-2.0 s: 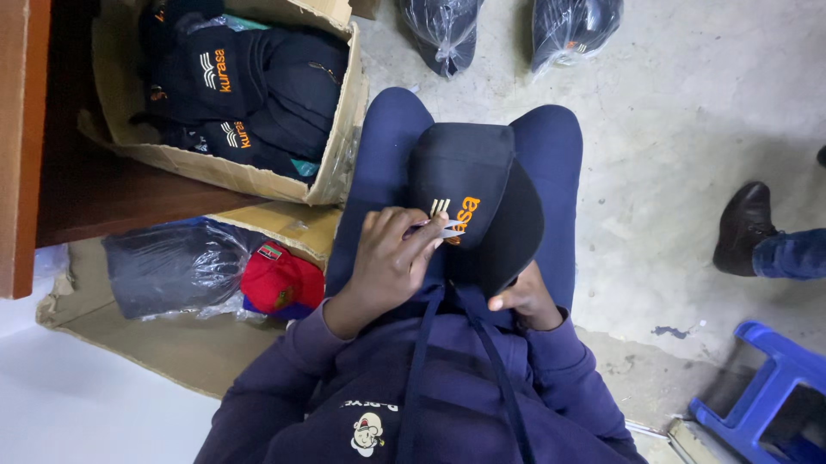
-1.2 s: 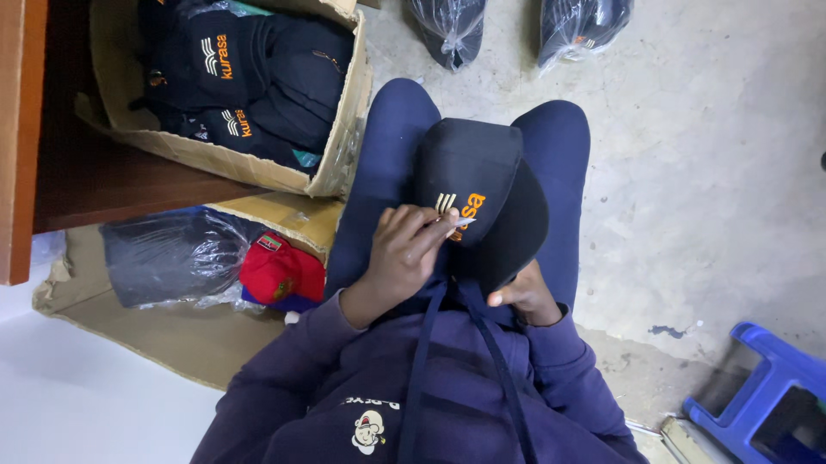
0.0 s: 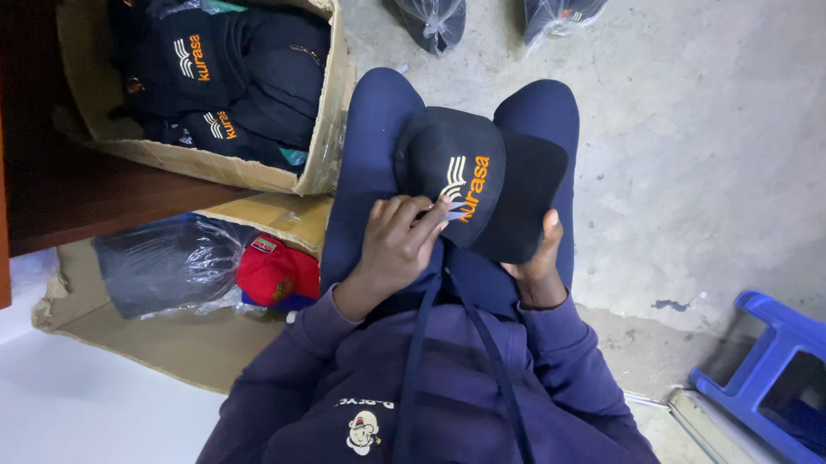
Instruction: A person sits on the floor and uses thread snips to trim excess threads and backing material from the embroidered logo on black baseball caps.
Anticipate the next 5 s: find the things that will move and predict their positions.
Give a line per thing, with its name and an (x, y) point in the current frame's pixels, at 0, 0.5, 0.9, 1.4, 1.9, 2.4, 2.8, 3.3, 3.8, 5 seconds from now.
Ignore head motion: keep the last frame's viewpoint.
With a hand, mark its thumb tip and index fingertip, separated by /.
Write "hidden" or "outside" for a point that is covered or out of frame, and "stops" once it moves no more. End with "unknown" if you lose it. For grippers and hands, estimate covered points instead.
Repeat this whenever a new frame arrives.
right hand: (557, 221)/(512, 193) (536, 230)/(490, 203) (539, 224)/(496, 198) (537, 230)/(497, 202) (540, 228)/(500, 205) (550, 217)/(503, 198) (541, 227)/(501, 199) (538, 224)/(503, 200) (562, 206)/(508, 187) (563, 201)/(509, 186)

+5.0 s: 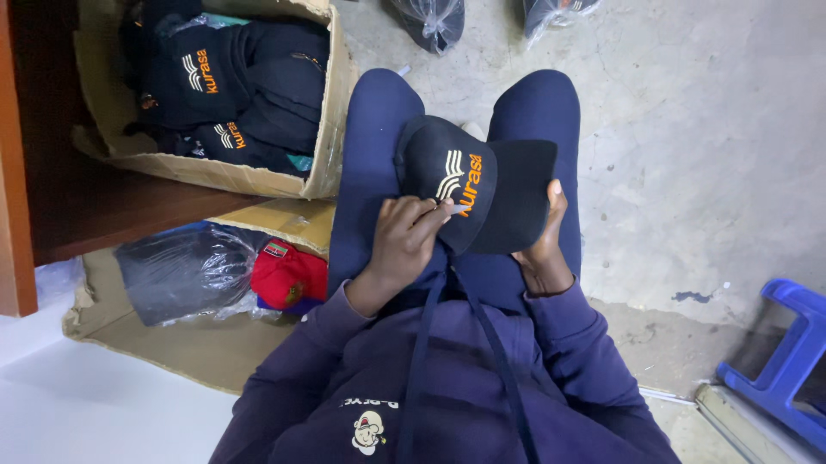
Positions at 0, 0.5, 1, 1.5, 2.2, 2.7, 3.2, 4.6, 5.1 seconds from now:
metal thread snips: (456, 209) (443, 204) (197, 239) (193, 137) (189, 31) (342, 127) (483, 212) (415, 227) (404, 229)
black kurasa baseball cap: (475, 183) (505, 179) (312, 175) (299, 301) stops
black kurasa baseball cap: (203, 72) (203, 72) (203, 72) (203, 72) (173, 64) (325, 27) (475, 147) (460, 201) (461, 200)
stack of black kurasa caps: hidden hidden hidden hidden hidden (315, 23) (470, 157) hidden hidden
left hand: (446, 224)/(454, 214) (454, 224)/(454, 198) (236, 233)/(227, 242) (215, 171)/(227, 178) (202, 48)/(187, 41) (317, 132)/(322, 109) (477, 228)/(468, 215) (418, 247)/(415, 223) (409, 244)/(410, 223)
right hand: (563, 190)/(508, 178) (584, 209)/(539, 175) (455, 273)/(428, 226) (451, 205)/(431, 213) (439, 186)/(424, 197) (415, 249)/(433, 275) (409, 328)/(417, 328) (537, 199)/(492, 188) (539, 194)/(491, 187)

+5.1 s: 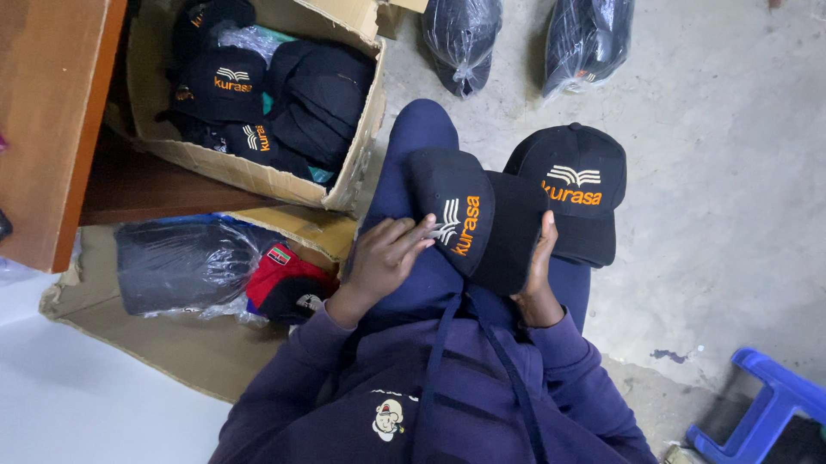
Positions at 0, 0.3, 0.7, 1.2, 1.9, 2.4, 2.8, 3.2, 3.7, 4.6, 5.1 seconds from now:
metal thread snips: (434, 232) (439, 231) (442, 230) (438, 229) (439, 234) (440, 231) (439, 232) (439, 236) (449, 247) (453, 246) (453, 240)
left hand: (435, 248)/(441, 227) (440, 247)/(442, 227) (442, 245)/(446, 228) (442, 246)/(440, 223) (442, 253)/(440, 229) (442, 248)/(443, 229) (441, 246)/(443, 229) (444, 252)/(445, 236) (450, 264)/(449, 244) (450, 266)/(451, 249) (443, 261)/(452, 248)
right hand: (553, 222)/(508, 212) (551, 226)/(502, 211) (552, 230)/(497, 213) (535, 250)/(497, 224) (546, 237)/(499, 222) (550, 236)/(500, 225) (548, 237)/(499, 227) (538, 241)/(493, 230) (509, 249)/(469, 232) (508, 254)/(486, 218) (508, 252)/(486, 221)

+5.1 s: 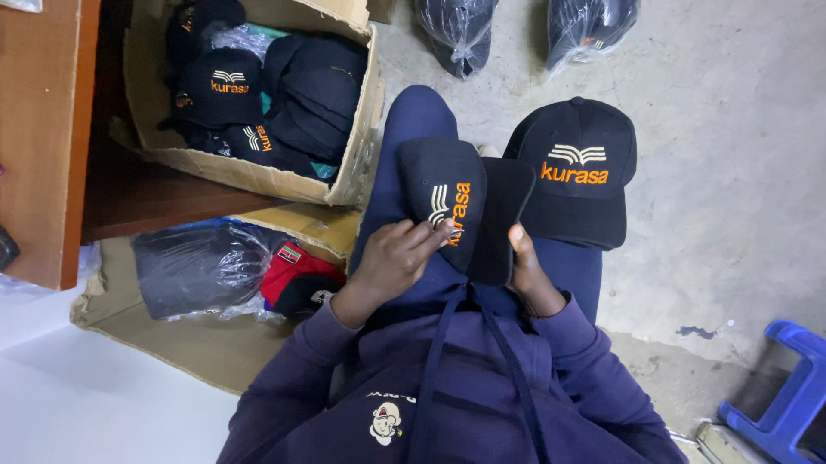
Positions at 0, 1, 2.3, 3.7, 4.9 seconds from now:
black kurasa baseball cap: (466, 210) (466, 206) (466, 209) (467, 188) (470, 188)
left hand: (442, 251)/(451, 238) (447, 260)/(449, 239) (443, 252)/(448, 239) (452, 243)/(447, 221) (455, 241)/(452, 220)
right hand: (511, 236)/(488, 206) (530, 223)/(489, 210) (534, 221)/(490, 208) (496, 287)/(496, 215) (489, 287)/(491, 214)

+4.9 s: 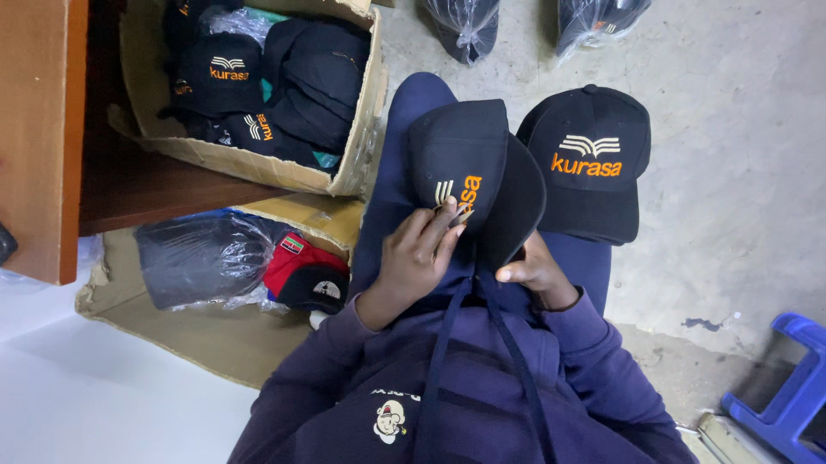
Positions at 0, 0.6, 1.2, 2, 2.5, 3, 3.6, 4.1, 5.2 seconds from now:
metal thread snips: (458, 215) (459, 214) (457, 216) (456, 215) (458, 212) (456, 210) (454, 209) (433, 241) hidden
black kurasa baseball cap: (476, 179) (477, 179) (477, 180) (478, 181) (478, 181) (475, 182) (477, 182) (479, 191) (280, 334)
left hand: (461, 235)/(458, 213) (462, 234)/(458, 213) (460, 235)/(458, 212) (459, 235)/(456, 212) (459, 231)/(458, 213) (454, 227)/(456, 215) (448, 224)/(450, 207) (437, 267)/(460, 251) (282, 238)/(280, 253)
right hand: (495, 282)/(497, 206) (496, 279)/(498, 204) (497, 277)/(500, 203) (495, 281)/(498, 203) (494, 279)/(496, 204) (493, 281)/(496, 202) (500, 279)/(501, 203) (545, 249)/(513, 214) (449, 274)/(454, 282)

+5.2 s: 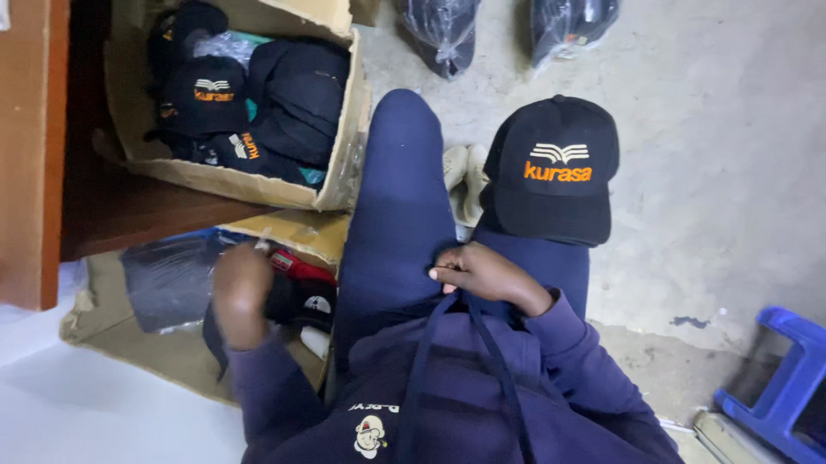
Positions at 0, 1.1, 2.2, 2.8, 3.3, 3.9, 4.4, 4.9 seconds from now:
metal thread snips: hidden (471, 273) (429, 227) (428, 226) (425, 227) (426, 224) (421, 229) (424, 231)
black kurasa baseball cap: (554, 169) (455, 178) (467, 205) (463, 206) (464, 204) (460, 208) (465, 203) (467, 202)
left hand: (268, 255)/(267, 269) (476, 260)/(470, 230) (436, 245)/(430, 220) (428, 241)/(429, 224) (427, 238)/(427, 225) (425, 241)/(425, 232) (427, 244)/(424, 229) (433, 243)/(426, 228)
right hand: (432, 282)/(438, 290) (531, 233)/(494, 194) (524, 268)/(493, 217) (519, 264)/(486, 206) (525, 254)/(497, 218) (513, 278)/(483, 214) (532, 250)/(493, 220) (531, 251)/(490, 222)

